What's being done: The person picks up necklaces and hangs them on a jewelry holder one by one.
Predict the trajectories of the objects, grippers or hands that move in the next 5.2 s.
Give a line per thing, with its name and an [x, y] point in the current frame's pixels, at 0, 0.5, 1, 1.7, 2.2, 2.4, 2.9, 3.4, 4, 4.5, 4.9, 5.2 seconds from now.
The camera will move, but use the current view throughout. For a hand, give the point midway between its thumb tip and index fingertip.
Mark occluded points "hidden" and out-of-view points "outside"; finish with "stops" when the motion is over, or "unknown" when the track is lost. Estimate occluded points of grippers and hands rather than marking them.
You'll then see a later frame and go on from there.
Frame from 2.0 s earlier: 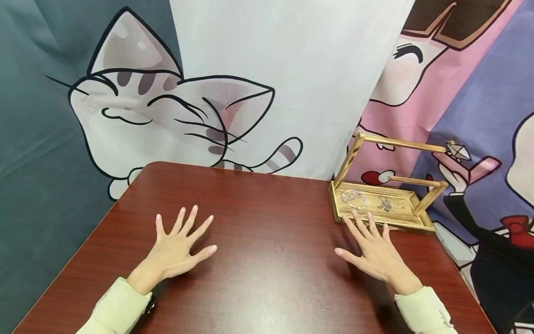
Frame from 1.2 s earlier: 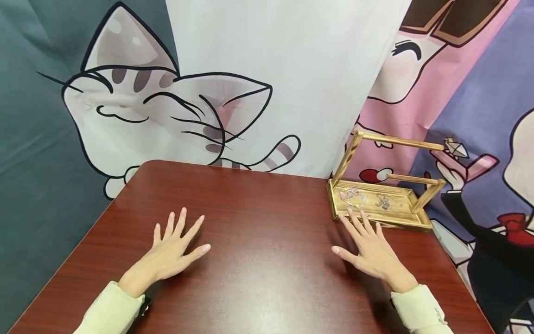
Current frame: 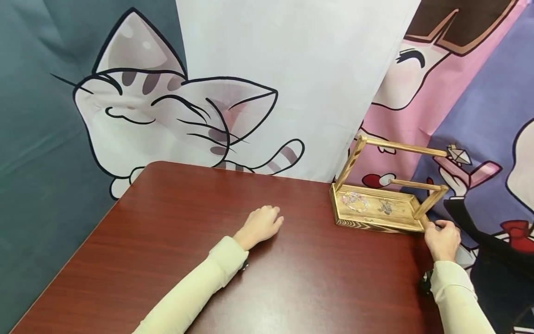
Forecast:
wooden jewelry holder with tray: [378, 203] [378, 203] [377, 204] [350, 206] [320, 210] [303, 212] [289, 215] stops
pastel beaded necklace: [355, 200] [355, 200] [355, 200] [326, 202] [295, 203] [279, 205] [266, 210] [269, 209] stops
silver chain necklace with pendant: [385, 208] [385, 208] [385, 208] [358, 209] [329, 212] [314, 214] [300, 217] stops
left hand: [279, 217] [307, 205] [331, 207] [305, 215] [272, 216] [253, 216] [237, 222] [238, 221] [240, 222] [257, 227] [265, 221] [262, 214]
right hand: [438, 224] [437, 223] [430, 224] [402, 228] [370, 232] [352, 234] [339, 240] stops

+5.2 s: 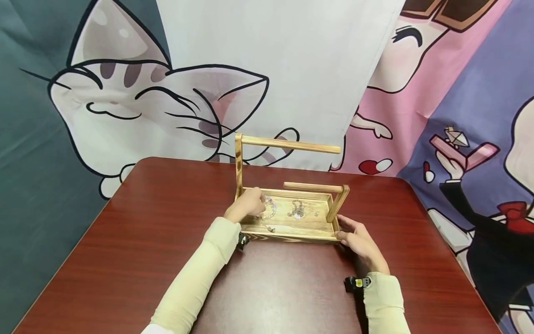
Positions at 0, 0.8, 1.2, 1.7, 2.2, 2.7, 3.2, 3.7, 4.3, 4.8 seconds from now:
left hand: [257, 208] [256, 202] [256, 202] [257, 199] [261, 192] [266, 188] [269, 202] [255, 201] [256, 195] [267, 181]

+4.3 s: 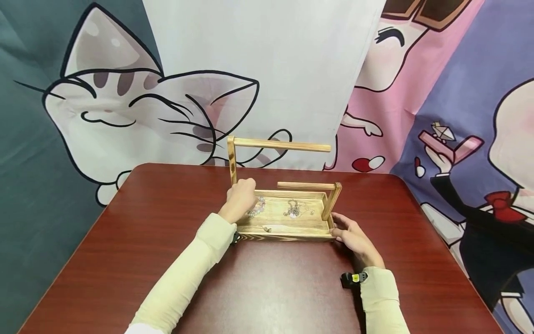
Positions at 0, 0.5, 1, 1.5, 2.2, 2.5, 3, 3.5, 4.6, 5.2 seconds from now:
pastel beaded necklace: [258, 204] [257, 202] [257, 197] [256, 193] [261, 187] [263, 181] [269, 176] [281, 175] [311, 178] [324, 178]
left hand: [250, 195] [260, 181] [262, 170] [260, 161] [263, 148] [268, 145] [274, 144] [288, 144] [326, 148] [341, 148]

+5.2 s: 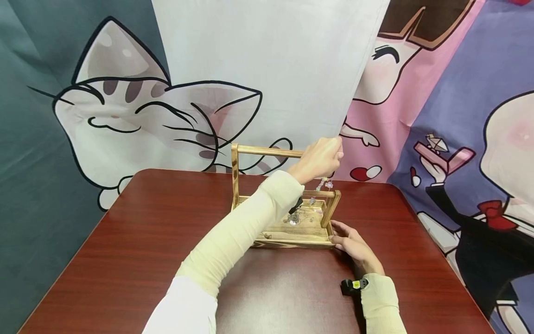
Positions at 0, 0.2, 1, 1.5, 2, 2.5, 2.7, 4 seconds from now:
pastel beaded necklace: [324, 184] [324, 181] [331, 174] [327, 171] [325, 168] [315, 165] [307, 165] [261, 167]
left hand: [340, 155] [339, 154] [339, 152] [330, 141] [329, 141] [320, 136] [311, 133] [257, 129]

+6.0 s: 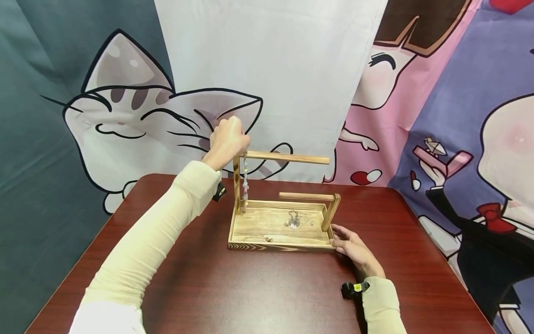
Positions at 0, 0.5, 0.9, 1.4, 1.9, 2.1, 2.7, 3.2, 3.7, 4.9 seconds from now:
left hand: [238, 141] [239, 145] [239, 146] [240, 147] [240, 149] [240, 152] [255, 175] [266, 209] [278, 210] [290, 212]

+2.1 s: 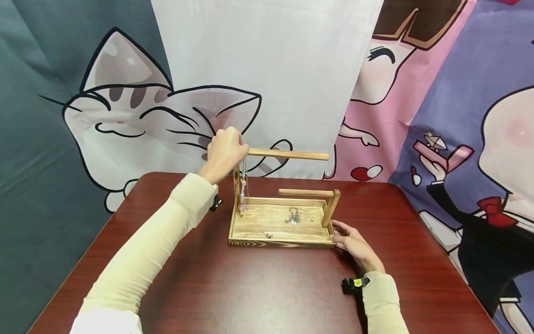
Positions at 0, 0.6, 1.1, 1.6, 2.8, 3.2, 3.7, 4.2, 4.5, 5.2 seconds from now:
left hand: [238, 149] [253, 172] [266, 206] [278, 207] [290, 209] [293, 211] [291, 212] [285, 210] [288, 206] [283, 214]

